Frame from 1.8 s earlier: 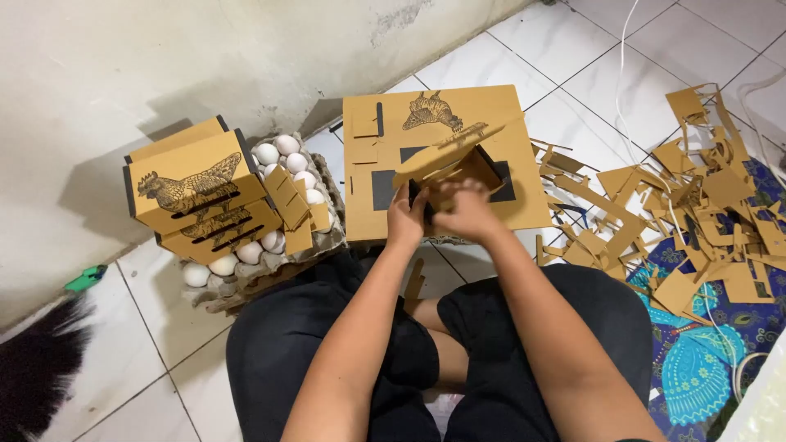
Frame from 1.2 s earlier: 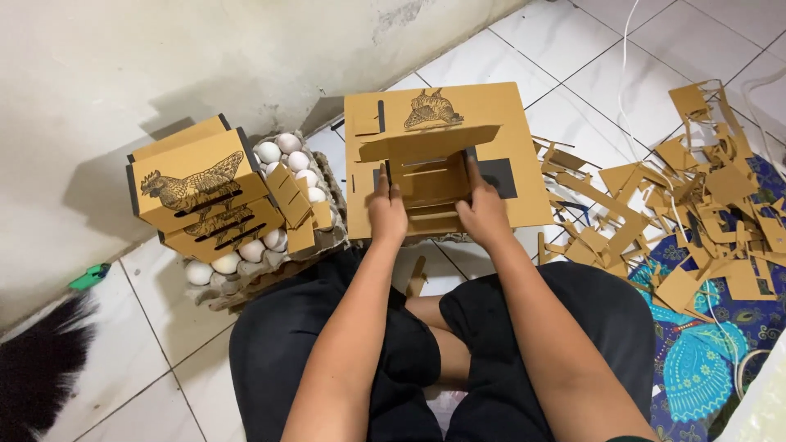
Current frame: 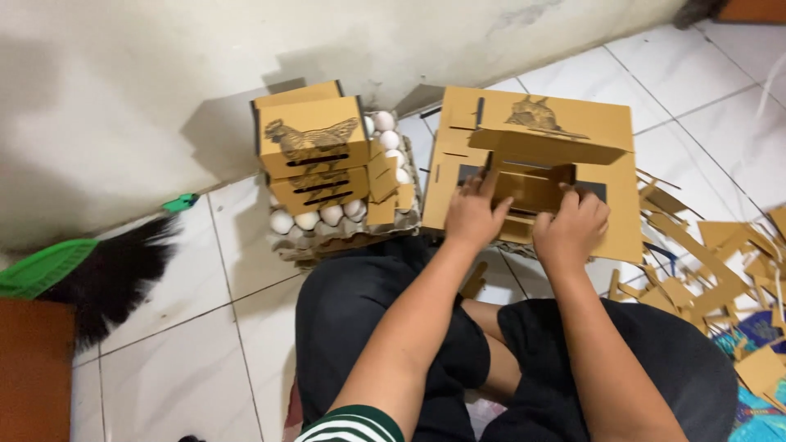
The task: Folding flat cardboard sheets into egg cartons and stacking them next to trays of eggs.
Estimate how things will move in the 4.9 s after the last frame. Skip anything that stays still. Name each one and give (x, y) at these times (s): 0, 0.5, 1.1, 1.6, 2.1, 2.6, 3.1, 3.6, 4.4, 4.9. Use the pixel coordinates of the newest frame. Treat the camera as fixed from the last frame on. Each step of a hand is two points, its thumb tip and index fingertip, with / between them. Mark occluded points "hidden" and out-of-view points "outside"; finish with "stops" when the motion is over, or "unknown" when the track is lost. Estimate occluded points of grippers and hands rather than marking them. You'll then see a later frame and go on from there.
long slotted cardboard divider: (382, 172) (371, 173) (384, 162) (510, 175) (535, 190) (527, 188) (527, 183) (528, 186) (540, 175) (540, 175)
long slotted cardboard divider: hidden hidden hidden (384, 171) (384, 171) (384, 171) (384, 171) (384, 171) (389, 172) (400, 163)
left hand: (513, 200)/(499, 168) (507, 194)/(487, 164) (508, 200)/(492, 172) (505, 204)/(488, 187) (513, 201)/(490, 167) (513, 199)/(495, 167) (512, 198)/(500, 168) (512, 202)/(499, 171) (520, 189)/(504, 159) (528, 194)/(511, 163)
right hand: (550, 219)/(563, 194) (381, 182)/(400, 170) (407, 173)/(410, 175) (548, 193)/(547, 182) (586, 195)/(582, 187) (559, 194)/(559, 190) (560, 192)/(562, 188) (562, 194)/(569, 179) (386, 211)/(393, 180) (389, 182)/(414, 171)

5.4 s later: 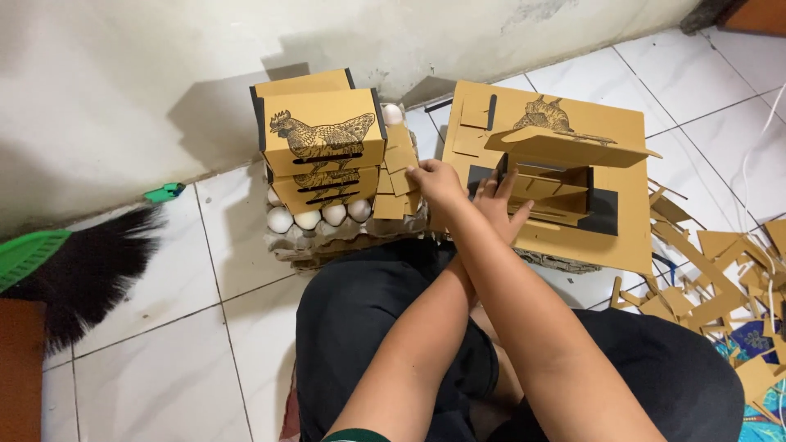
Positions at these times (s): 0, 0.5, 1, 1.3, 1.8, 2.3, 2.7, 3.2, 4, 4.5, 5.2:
hen-printed cardboard egg carton: (550, 187) (559, 192) (560, 189) (551, 190) (554, 190) (557, 174) (548, 187) (541, 187) (535, 185) stops
long slotted cardboard divider: (400, 160) (469, 148) hidden hidden hidden (542, 194) (593, 230) (535, 201) (529, 200) stops
thin black cardboard strip: (491, 112) (491, 112) (499, 116) (510, 131) (519, 128) stops
left hand: (533, 202)/(516, 168) (535, 202)/(518, 170) (529, 193)/(514, 164) (407, 178)/(398, 155) (523, 172)/(501, 153) (522, 201)/(520, 171) (519, 202)/(514, 176) (518, 203)/(509, 176) (514, 203)/(502, 175) stops
right hand: (409, 171)/(412, 173) (453, 160)/(477, 137) (496, 172)/(471, 130) (454, 144)/(462, 128) (452, 140)/(453, 140) (567, 205)/(571, 197) (615, 231)/(620, 225) (563, 205)/(574, 184) (570, 203)/(567, 196) (573, 201)/(569, 192) (565, 205)/(563, 199)

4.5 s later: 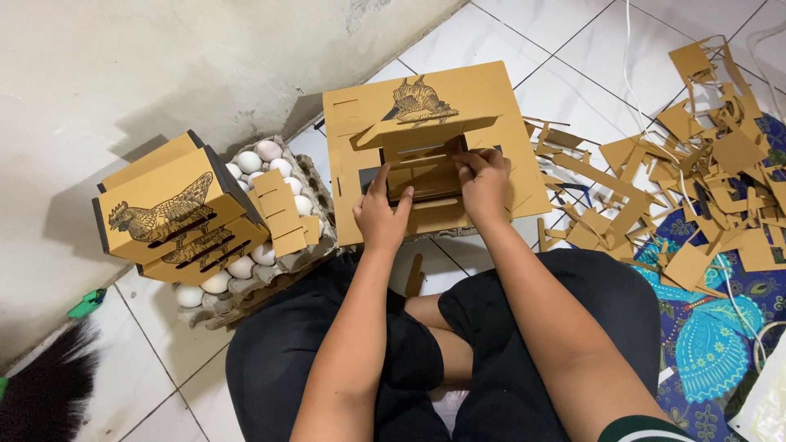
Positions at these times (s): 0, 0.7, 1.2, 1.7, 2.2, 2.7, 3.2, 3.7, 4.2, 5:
short cardboard divider: hidden hidden hidden hidden hidden (488, 161) (496, 158) (435, 150) (430, 161) (429, 162)
left hand: (409, 188)/(389, 167) (403, 187)/(385, 164) (401, 186)/(387, 167) (377, 181)/(381, 172) (377, 180)/(381, 172) (380, 179)/(384, 173) (386, 182)/(381, 162) (389, 183)/(383, 161) stops
right hand: (461, 167)/(455, 160) (455, 174)/(453, 168) (445, 173)/(448, 175) (450, 174)/(448, 164) (448, 171)/(445, 167) (507, 171)/(520, 156) (510, 156)/(514, 146) (443, 153)/(449, 139) (437, 166)/(442, 150) (437, 170)/(442, 155)

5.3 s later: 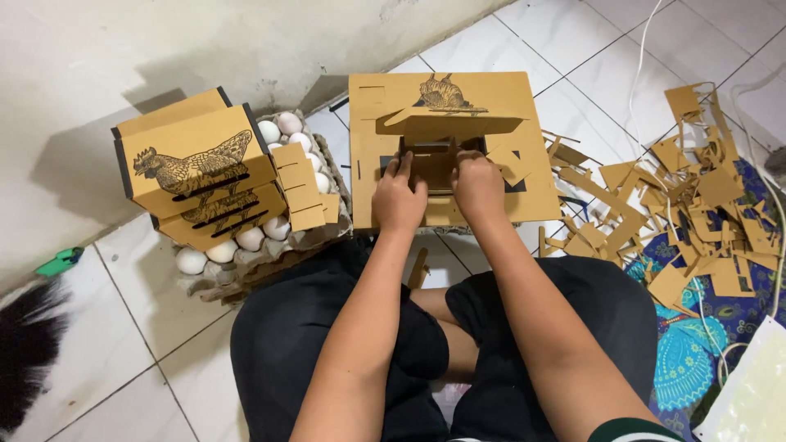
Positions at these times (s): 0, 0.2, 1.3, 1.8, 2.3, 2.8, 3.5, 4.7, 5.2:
short cardboard divider: (510, 167) (510, 167) (496, 153) (473, 152) (459, 163) (457, 159) (458, 161) (478, 171) (430, 158)
left hand: (415, 179)/(409, 155) (414, 179)/(408, 155) (409, 169)/(412, 157) stops
right hand: (460, 170)/(461, 157) (458, 173)/(461, 157) (484, 167)/(489, 154) (475, 157)/(471, 152) (456, 175)/(458, 162) (451, 175)/(454, 163) (453, 177)/(456, 158) (496, 162)/(497, 153) (446, 158)/(450, 147)

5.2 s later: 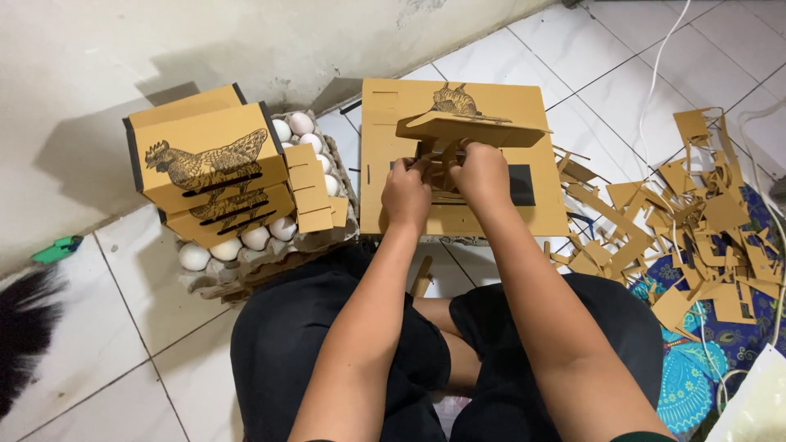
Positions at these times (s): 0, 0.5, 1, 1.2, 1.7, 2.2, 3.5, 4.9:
left hand: (425, 171)/(424, 169) (428, 170)/(428, 168) (425, 169)/(426, 168) (425, 167)/(425, 171) (425, 171)/(423, 169) (453, 179)/(440, 158) (438, 184)/(440, 164) (416, 176)/(417, 174)
right hand: (460, 167)/(465, 156) (458, 172)/(451, 155) (443, 178)/(449, 172) (440, 182)/(445, 173) (476, 164)/(468, 162) (476, 182)/(483, 175) (466, 184)/(467, 169) (489, 181)/(486, 177)

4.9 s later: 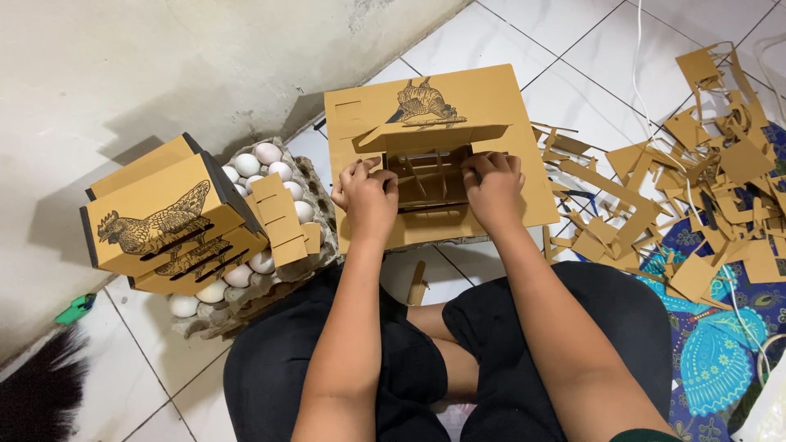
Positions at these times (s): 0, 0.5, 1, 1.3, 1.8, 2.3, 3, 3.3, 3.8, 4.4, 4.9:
hen-printed cardboard egg carton: (429, 172) (430, 170) (425, 172) (425, 175) (430, 181) (427, 182) (424, 186) (420, 191) (420, 192) (424, 191) (426, 194)
left hand: (393, 182)/(393, 180) (362, 170)/(341, 142) (366, 166)/(373, 154) (375, 171)/(362, 149) (383, 186)/(381, 179) (384, 189)/(364, 159) (375, 181)/(390, 168) (391, 188)/(386, 188) (392, 189)/(394, 180) (419, 199)/(407, 176) (405, 205)/(403, 179)
right hand: (468, 174)/(465, 170) (506, 158)/(532, 121) (494, 153)/(495, 144) (478, 168)/(481, 148) (477, 177)/(480, 169) (483, 194)/(493, 155) (449, 208)/(452, 158) (450, 227)/(447, 179) (437, 217)/(445, 182) (429, 223)/(424, 184) (470, 216)/(450, 182)

